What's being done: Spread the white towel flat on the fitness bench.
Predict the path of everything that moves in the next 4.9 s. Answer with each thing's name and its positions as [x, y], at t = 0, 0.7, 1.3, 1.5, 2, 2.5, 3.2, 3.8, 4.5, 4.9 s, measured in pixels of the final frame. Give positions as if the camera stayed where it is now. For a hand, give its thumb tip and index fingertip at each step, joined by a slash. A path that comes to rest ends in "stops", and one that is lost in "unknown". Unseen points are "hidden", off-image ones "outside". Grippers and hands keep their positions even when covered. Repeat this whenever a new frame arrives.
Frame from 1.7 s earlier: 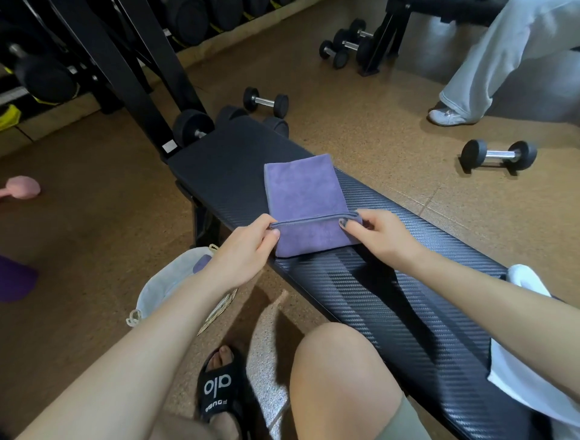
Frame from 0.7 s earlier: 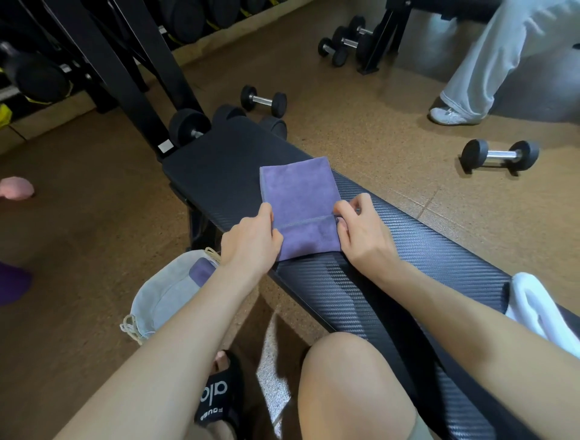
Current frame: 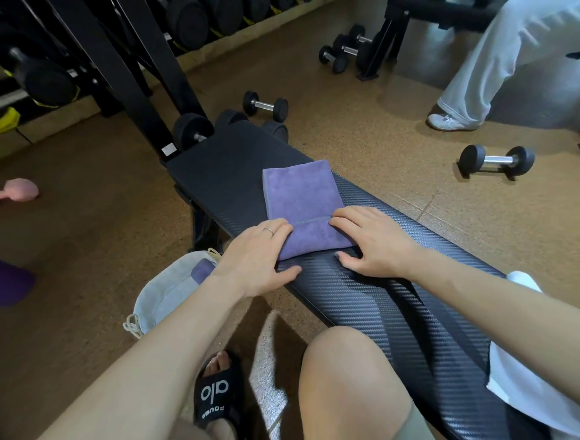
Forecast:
purple towel: [304, 209] [301, 215] [294, 218] [294, 219] [295, 218] [287, 219] [252, 247] [136, 279] [187, 292] [185, 287]
left hand: [298, 264]/[287, 241] [280, 234]/[265, 243] [271, 227]/[258, 231] [272, 230]/[254, 226] [291, 255]/[283, 230] [255, 221]/[249, 239] [230, 228]/[232, 228] [127, 254]/[122, 253] [203, 312]/[182, 279] [202, 309]/[188, 279]
right hand: [341, 253]/[336, 228] [336, 209]/[343, 215] [325, 202]/[340, 208] [327, 202]/[334, 198] [328, 238]/[323, 212] [309, 206]/[322, 212] [281, 249]/[293, 255] [152, 293]/[157, 283] [193, 297]/[196, 301] [194, 300]/[199, 284]

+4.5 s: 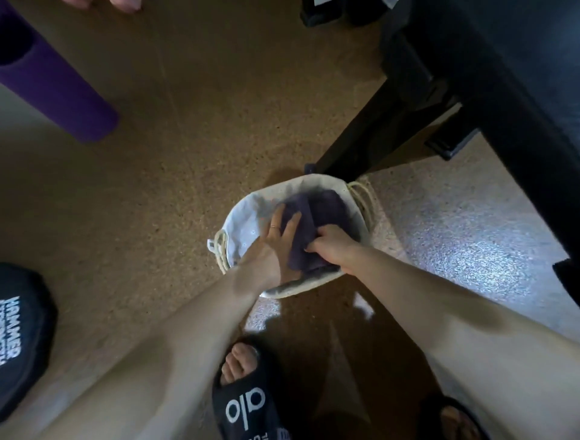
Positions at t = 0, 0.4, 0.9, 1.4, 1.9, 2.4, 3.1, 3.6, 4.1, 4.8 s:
purple towel: [301, 234] [297, 223] [299, 223] [359, 320] stops
left hand: [310, 270]/[296, 209] [305, 262]/[300, 211] [303, 266]/[301, 213] outside/[567, 230] unknown
right hand: [304, 243]/[304, 249] [301, 247]/[313, 226] [302, 257]/[304, 249] outside unknown

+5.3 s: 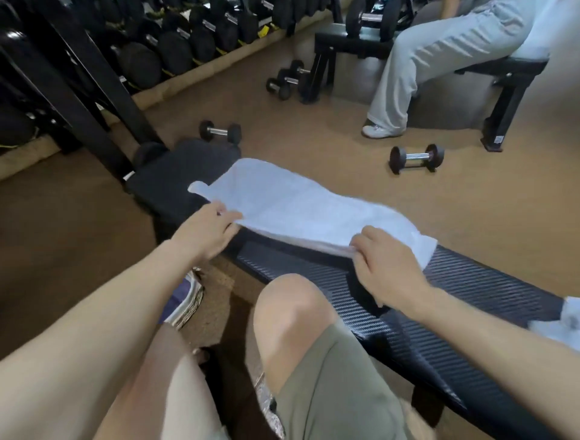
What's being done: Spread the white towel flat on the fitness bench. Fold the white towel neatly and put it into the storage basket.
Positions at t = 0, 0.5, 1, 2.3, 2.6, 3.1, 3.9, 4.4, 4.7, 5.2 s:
white towel: [308, 210] [307, 236] [299, 241] [305, 245] [311, 245] [310, 252] [296, 250] [279, 238] stops
left hand: [236, 222]/[241, 215] [212, 244]/[215, 244] [214, 249]/[213, 237] [397, 343]/[381, 313] [395, 377]/[387, 346] [404, 330]/[386, 321] [176, 218]/[173, 217] [167, 217]/[166, 213] [150, 216]/[143, 211] [214, 211]/[201, 194]
right hand: [357, 250]/[358, 257] [345, 320]/[338, 313] [367, 342]/[350, 325] [422, 246]/[420, 232] [437, 242]/[436, 238] [418, 232]/[423, 214] [252, 162]/[250, 158] [253, 151]/[243, 149] [248, 150]/[245, 148] [227, 171]/[226, 160]

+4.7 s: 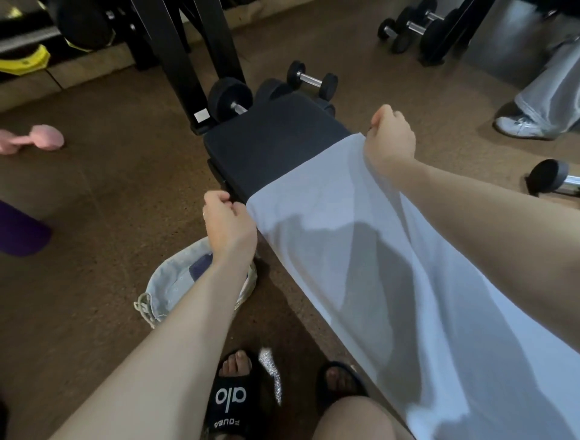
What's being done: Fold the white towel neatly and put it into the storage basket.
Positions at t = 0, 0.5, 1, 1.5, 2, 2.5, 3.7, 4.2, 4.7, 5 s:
white towel: [408, 295] [411, 296] [406, 294] [432, 319] [459, 332] [455, 335] [437, 320] [433, 318] [465, 332] [490, 355]
left hand: [230, 204]/[222, 191] [319, 221]/[304, 187] [291, 210]/[267, 181] [359, 234]/[344, 194] [440, 285]/[420, 227] [463, 285]/[457, 241] [356, 176]/[363, 148] [475, 264]/[476, 233] outside outside
right hand: [381, 132]/[375, 127] [345, 158]/[343, 139] [324, 167]/[321, 145] [374, 230]/[363, 200] [436, 290]/[436, 248] [493, 286]/[496, 246] [460, 241]/[465, 219] [545, 303]/[539, 281] outside outside

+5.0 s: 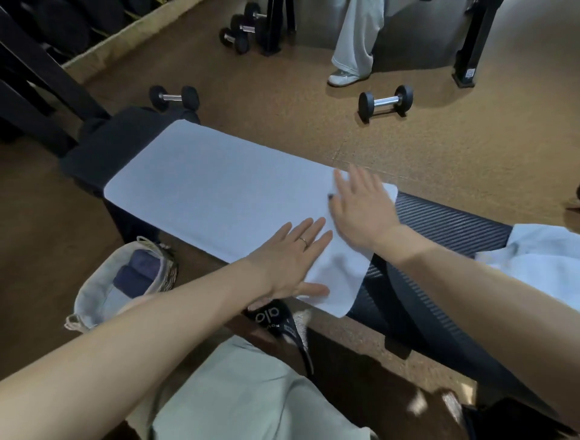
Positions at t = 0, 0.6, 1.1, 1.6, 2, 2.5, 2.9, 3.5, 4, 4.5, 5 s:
left hand: [328, 287]/[328, 230] [290, 316]/[314, 284] [275, 272]/[279, 246] [319, 293]/[313, 263] [337, 290]/[343, 280] [321, 264]/[303, 253] [241, 175]/[246, 154] [222, 139]/[229, 132] [188, 124]/[189, 122] [196, 135]/[200, 137] [286, 179]/[277, 172]
right hand: [335, 193]/[342, 168] [298, 242]/[294, 212] [327, 301]/[334, 266] [348, 261]/[335, 234] [369, 205]/[377, 183] [337, 192]/[349, 173] [257, 162]/[262, 149] [228, 142]/[237, 138] [232, 150]/[237, 137] [233, 152]/[238, 140] [303, 161]/[311, 174]

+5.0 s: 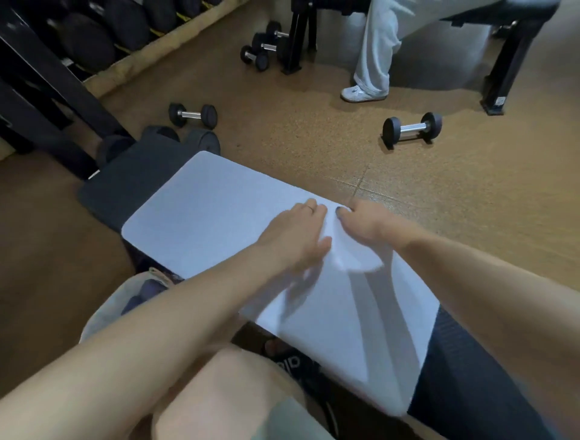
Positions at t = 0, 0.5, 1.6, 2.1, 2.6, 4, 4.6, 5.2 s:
white towel: [285, 254] [287, 258] [218, 212] [228, 225] [224, 220] [142, 219] [138, 218] [135, 86]
left hand: [328, 235]/[315, 223] [404, 398]/[409, 373] [129, 215]/[130, 211] [121, 231]/[125, 230] [124, 230]/[123, 228] outside outside outside
right hand: [342, 207]/[348, 219] [422, 240]/[442, 252] [255, 113]/[249, 109] [202, 152]/[209, 147] [209, 144]/[205, 142] [249, 102]/[249, 101] [224, 103]/[213, 98] outside/[252, 4]

